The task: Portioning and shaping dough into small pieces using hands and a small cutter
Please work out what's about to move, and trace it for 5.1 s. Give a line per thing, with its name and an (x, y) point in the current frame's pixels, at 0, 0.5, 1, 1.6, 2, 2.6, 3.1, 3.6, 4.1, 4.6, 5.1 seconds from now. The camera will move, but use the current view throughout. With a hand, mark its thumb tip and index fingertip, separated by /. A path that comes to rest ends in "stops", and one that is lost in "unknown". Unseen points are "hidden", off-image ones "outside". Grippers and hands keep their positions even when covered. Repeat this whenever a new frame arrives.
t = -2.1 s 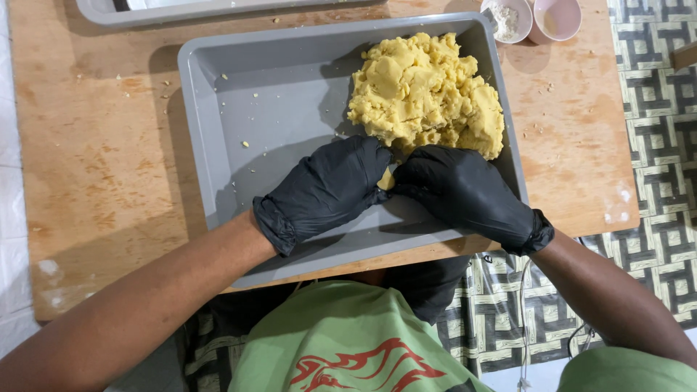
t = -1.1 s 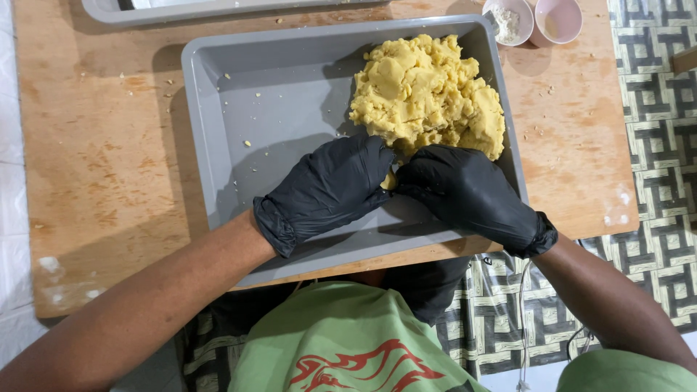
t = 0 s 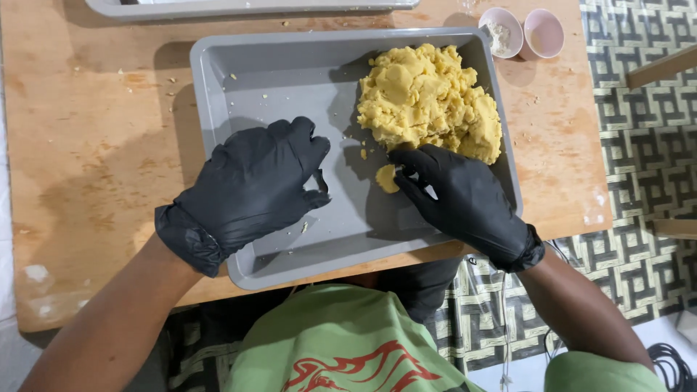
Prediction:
shaped yellow dough piece: (388, 179) (383, 177) (386, 181) (382, 190) (379, 195) (382, 195) outside outside outside outside outside
left hand: (316, 187)/(312, 159) (319, 179)/(307, 148) (319, 182)/(305, 157) (317, 183)/(301, 161) (317, 182)/(298, 165) (303, 133)/(295, 104) (212, 13)/outside (228, 61)/(221, 32) (219, 54)/(219, 37) (222, 57)/(222, 44) outside
right hand: (403, 179)/(392, 156) (382, 186)/(366, 155) (377, 191)/(375, 164) (378, 198)/(372, 180) (377, 200)/(367, 182) (378, 207)/(368, 181) outside outside outside outside outside

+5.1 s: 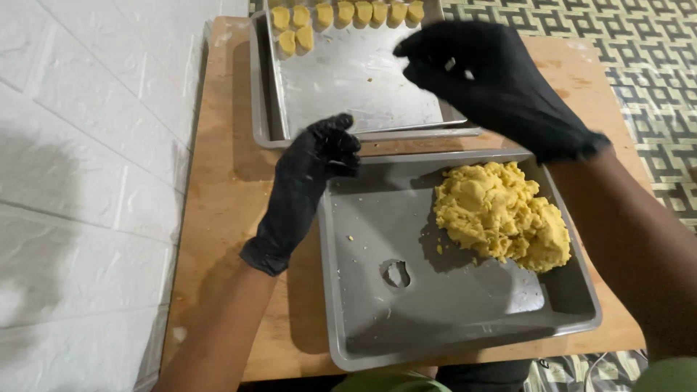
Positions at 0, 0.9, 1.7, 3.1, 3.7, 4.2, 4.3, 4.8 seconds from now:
small metal cutter: (396, 273) (396, 273) (397, 263) (422, 256) (425, 257) (423, 255) (423, 256) (422, 261)
small yellow dough lump: hidden hidden hidden (461, 249) (445, 259) (440, 255) (443, 259) (445, 267)
left hand: (310, 138)/(349, 123) (336, 178)/(415, 146) (389, 270)/(406, 261) (421, 258)/(411, 248) stops
right hand: (404, 70)/(396, 56) (474, 268)/(467, 234) (512, 230)/(493, 211) (466, 267)/(458, 242) (443, 269)/(438, 240) (442, 239)/(443, 234) (454, 243)/(455, 254) (445, 283)/(447, 255)

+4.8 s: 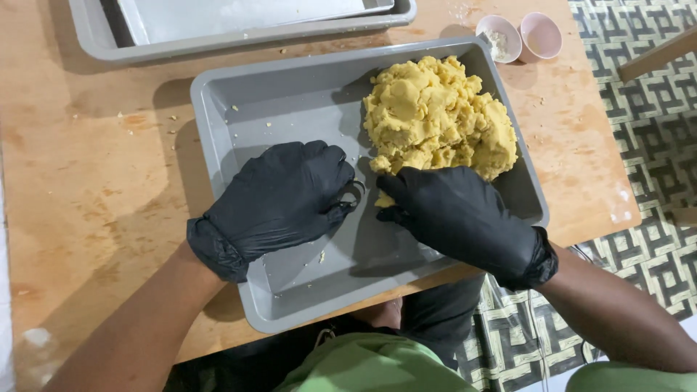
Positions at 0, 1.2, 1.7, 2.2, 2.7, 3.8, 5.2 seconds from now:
small metal cutter: (352, 195) (345, 159) (336, 127) (354, 176) (352, 195) (347, 202) (356, 196)
small yellow dough lump: (384, 199) (379, 210) (333, 240) (391, 208) (397, 183) (362, 195) (362, 192)
left hand: (347, 192)/(335, 186) (343, 171)/(329, 151) (344, 144)/(327, 120) (349, 188)/(341, 165) (347, 197)/(335, 187) (354, 189)/(354, 188) (357, 192)/(348, 191)
right hand: (385, 217)/(385, 184) (387, 219)/(361, 205) (354, 231)/(314, 242) (403, 215)/(380, 203) (409, 193)/(388, 172) (362, 204)/(348, 191) (409, 215)/(392, 194)

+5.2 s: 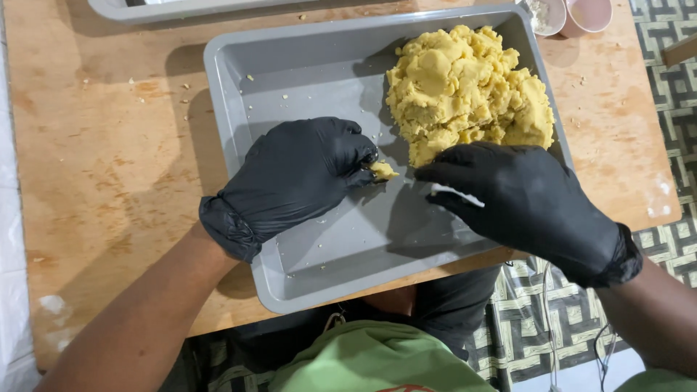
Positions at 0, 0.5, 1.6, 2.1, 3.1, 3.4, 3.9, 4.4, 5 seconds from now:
left hand: (377, 171)/(368, 170) (350, 164)/(342, 163) (371, 232)/(385, 152) (350, 215)/(377, 168) (369, 217)/(344, 156) (373, 211)/(346, 155) (369, 240)/(344, 174) (382, 251)/(360, 163) (384, 253)/(362, 164)
right hand: (431, 197)/(415, 174) (431, 189)/(417, 181) (407, 183)/(403, 168) (407, 190)/(394, 170) (391, 205)/(365, 155) (388, 208)/(369, 150) (389, 206)/(373, 148) (409, 216)/(393, 161) (410, 213)/(383, 180)

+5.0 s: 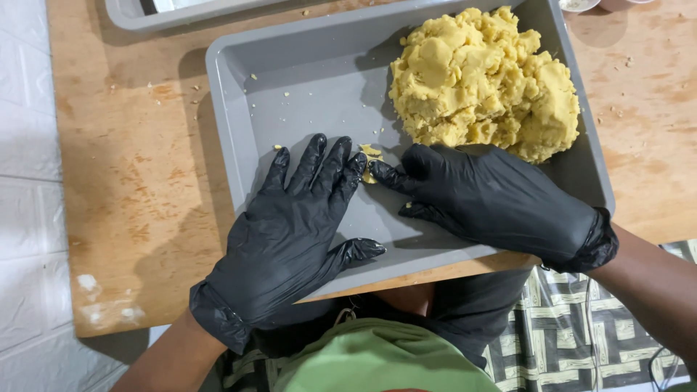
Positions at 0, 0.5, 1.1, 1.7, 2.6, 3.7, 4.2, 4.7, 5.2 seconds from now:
left hand: (380, 250)/(359, 159) (368, 236)/(345, 156) (373, 231)/(339, 156) (365, 231)/(340, 160) (369, 233)/(346, 155) (365, 230)/(345, 154) (374, 242)/(361, 152) (375, 244)/(380, 166) (360, 196)/(361, 146)
right hand: (407, 210)/(381, 175) (401, 207)/(382, 173) (415, 196)/(367, 175) (392, 206)/(363, 145) (390, 204)/(371, 143) (392, 200)/(370, 146) (398, 205)/(384, 146) (396, 204)/(411, 159) (404, 183)/(390, 149)

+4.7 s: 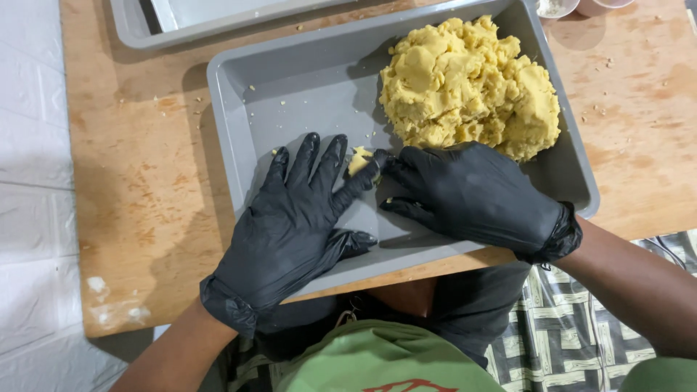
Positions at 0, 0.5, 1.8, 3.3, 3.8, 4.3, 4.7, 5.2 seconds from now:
left hand: (369, 242)/(372, 167) (354, 195)/(353, 148) (362, 172)/(367, 122) (376, 187)/(335, 163) (361, 183)/(337, 162) (359, 185)/(364, 123) (374, 213)/(364, 134) (372, 226)/(357, 142)
right hand: (388, 202)/(401, 160) (394, 182)/(379, 149) (397, 177)/(380, 145) (369, 195)/(352, 153) (370, 193)/(370, 142) (423, 155)/(394, 143) (406, 156)/(375, 135) (407, 150)/(379, 134)

